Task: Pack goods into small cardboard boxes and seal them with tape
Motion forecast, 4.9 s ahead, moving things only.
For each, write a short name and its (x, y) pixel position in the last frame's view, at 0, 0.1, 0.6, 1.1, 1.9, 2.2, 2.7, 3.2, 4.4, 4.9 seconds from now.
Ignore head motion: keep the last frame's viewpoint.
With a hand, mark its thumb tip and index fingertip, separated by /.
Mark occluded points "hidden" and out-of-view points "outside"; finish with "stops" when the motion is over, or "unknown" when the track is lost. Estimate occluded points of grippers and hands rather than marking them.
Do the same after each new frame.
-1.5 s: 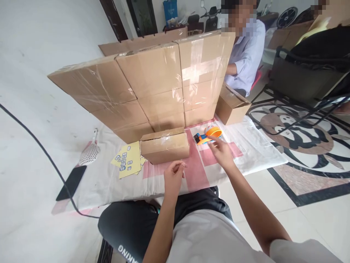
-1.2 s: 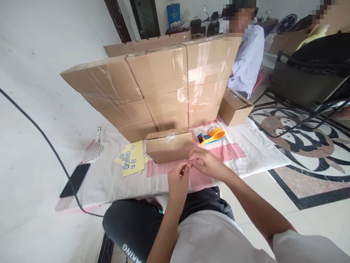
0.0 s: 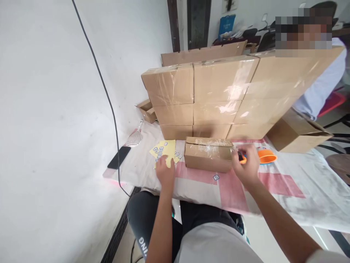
small cardboard box: (209, 154) (209, 154) (209, 154) (209, 154) (209, 154) (209, 154) (209, 154) (207, 150) (266, 199) (299, 132)
yellow sticker sheet: (166, 152) (166, 152) (168, 177) (166, 185) (170, 184) (157, 163) (145, 153) stops
small blue and white sticker: hidden hidden (168, 156) (154, 173) (153, 179) (143, 181) (192, 180) (248, 163) hidden hidden
left hand: (176, 160)/(171, 156) (166, 159)/(157, 156) (155, 184)/(154, 184) (156, 176)/(154, 169) (151, 180)/(151, 183) (142, 181)/(140, 183) (185, 190)/(189, 188) (193, 150)/(184, 142) (257, 173)/(247, 158) (253, 190)/(248, 180)
right hand: (231, 151)/(232, 150) (224, 172)/(223, 173) (172, 163)/(171, 163) (162, 174)/(163, 180) (166, 173)/(168, 176) (164, 151)/(164, 150) (186, 185)/(189, 192) (238, 165)/(235, 168) (292, 254)/outside (295, 170)/(324, 159)

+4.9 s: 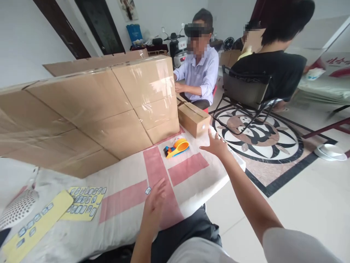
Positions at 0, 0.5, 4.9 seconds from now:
left hand: (163, 192)/(164, 181) (64, 230)/(70, 228) (90, 189)/(89, 181)
right hand: (198, 148)/(209, 132) (195, 196)/(192, 183) (136, 191)/(134, 183)

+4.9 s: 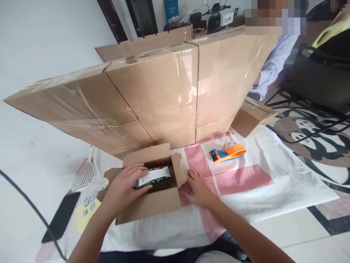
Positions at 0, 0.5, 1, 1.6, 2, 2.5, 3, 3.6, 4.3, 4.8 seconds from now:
orange and blue tape dispenser: (229, 153) (229, 153) (229, 153) (229, 153) (229, 153) (229, 153) (226, 156) (220, 206) (225, 200) (224, 189)
small cardboard box: (148, 188) (147, 185) (157, 178) (165, 181) (162, 183) (164, 179) (166, 184) (160, 183) stops
left hand: (149, 185)/(147, 176) (131, 189)/(131, 182) (130, 206)/(132, 198) (148, 179)/(132, 161) (148, 188)/(146, 172) (168, 194)/(161, 175) (164, 196)/(157, 183) (209, 222)/(207, 208) (221, 236)/(215, 227) (221, 242)/(215, 232)
right hand: (183, 192)/(181, 182) (188, 190)/(182, 173) unknown

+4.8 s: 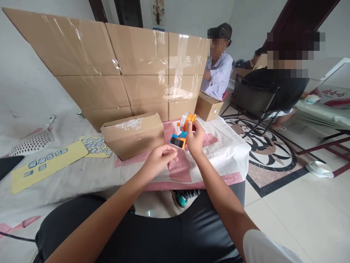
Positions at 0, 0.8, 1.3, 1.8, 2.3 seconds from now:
orange and blue tape dispenser: (184, 130) (191, 126) (175, 127) stops
strip of clear tape: hidden (172, 151) (157, 145) (134, 118) (131, 123)
left hand: (178, 152)/(175, 153) (172, 153)/(166, 152) (157, 147)/(156, 147) (138, 136)/(142, 138) (136, 136)/(140, 133)
right hand: (190, 121)/(191, 130) (196, 117)/(195, 125) (160, 144)/(160, 144) (132, 113)/(140, 115) (132, 122)/(136, 121)

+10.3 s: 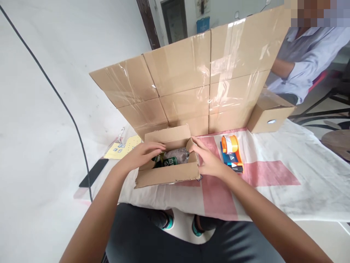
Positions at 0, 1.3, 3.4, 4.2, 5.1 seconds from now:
orange and blue tape dispenser: (231, 153) (228, 152) hidden (194, 146) (194, 146)
small cardboard box: (168, 158) (171, 158) (161, 153) (161, 153) (164, 155)
strip of clear tape: hidden hidden (227, 194) (185, 171) (157, 141)
left hand: (165, 151)/(169, 151) (173, 170)/(164, 154) (222, 189)/(227, 195) (187, 176)/(189, 170) (159, 162)/(160, 152)
right hand: (190, 168)/(188, 155) (226, 138)/(231, 147) unknown

